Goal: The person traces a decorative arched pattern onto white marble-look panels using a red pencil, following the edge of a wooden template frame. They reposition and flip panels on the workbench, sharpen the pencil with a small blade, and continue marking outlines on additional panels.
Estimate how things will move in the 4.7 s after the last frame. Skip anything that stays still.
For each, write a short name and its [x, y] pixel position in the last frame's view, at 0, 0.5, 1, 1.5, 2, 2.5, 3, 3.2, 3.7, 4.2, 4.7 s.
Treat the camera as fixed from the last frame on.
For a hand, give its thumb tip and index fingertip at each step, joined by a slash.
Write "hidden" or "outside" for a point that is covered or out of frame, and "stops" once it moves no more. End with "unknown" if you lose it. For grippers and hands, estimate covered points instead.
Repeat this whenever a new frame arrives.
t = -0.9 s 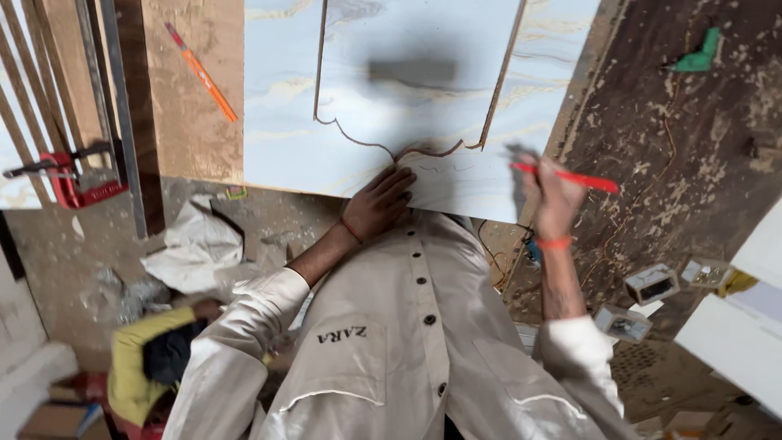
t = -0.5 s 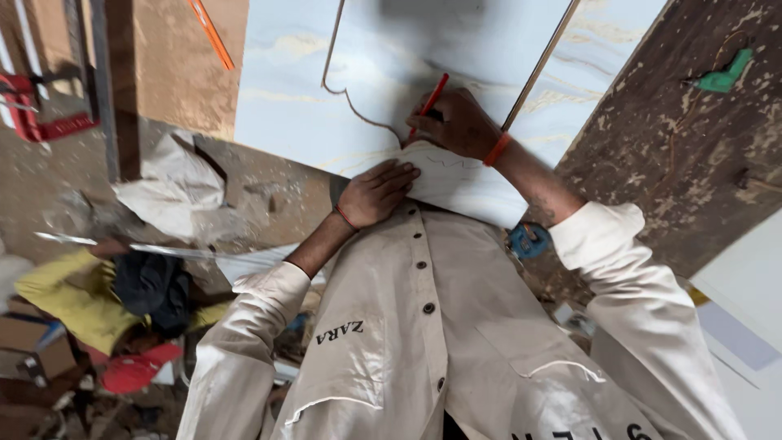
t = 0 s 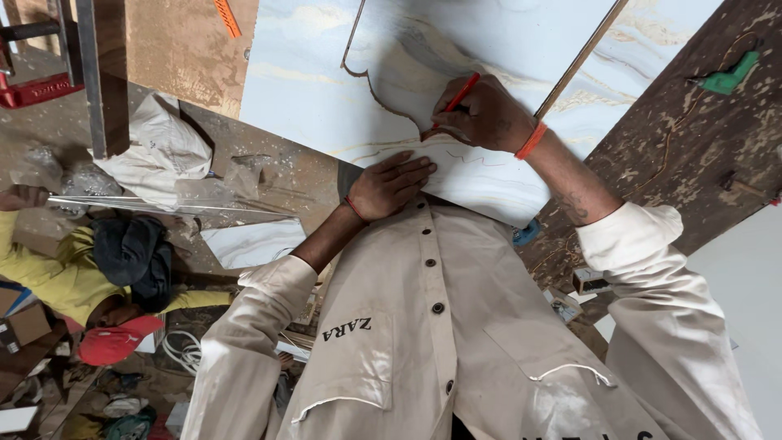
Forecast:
red pencil: [453, 103] [475, 99] [475, 111] [540, 119] [536, 136] [523, 125] [645, 137] [646, 216] [540, 221] [562, 214] [536, 219]
marble-look template panel with arched cutout: [452, 79] [452, 79] [452, 79] [452, 79] [452, 79] [452, 79] [452, 79] [472, 47] outside [453, 67] [455, 61]
left hand: [417, 187]/[426, 177] [414, 185]/[423, 180] [408, 182]/[415, 179] [411, 184]/[418, 179] [408, 180]/[414, 179] [403, 180]/[413, 176] [427, 193]/[438, 159] [458, 195]/[479, 142] [521, 266]/[610, 164] [368, 134]/[384, 139] [277, 109]/[276, 62]
right hand: [433, 120]/[439, 121] [456, 117]/[459, 117] [492, 120]/[492, 119] [516, 125]/[516, 129] [515, 128]/[508, 124] [502, 130]/[500, 132] [622, 106]/[601, 89] [654, 183]/[639, 167] [555, 225]/[556, 182] [555, 177]/[593, 173] [526, 193]/[549, 181]

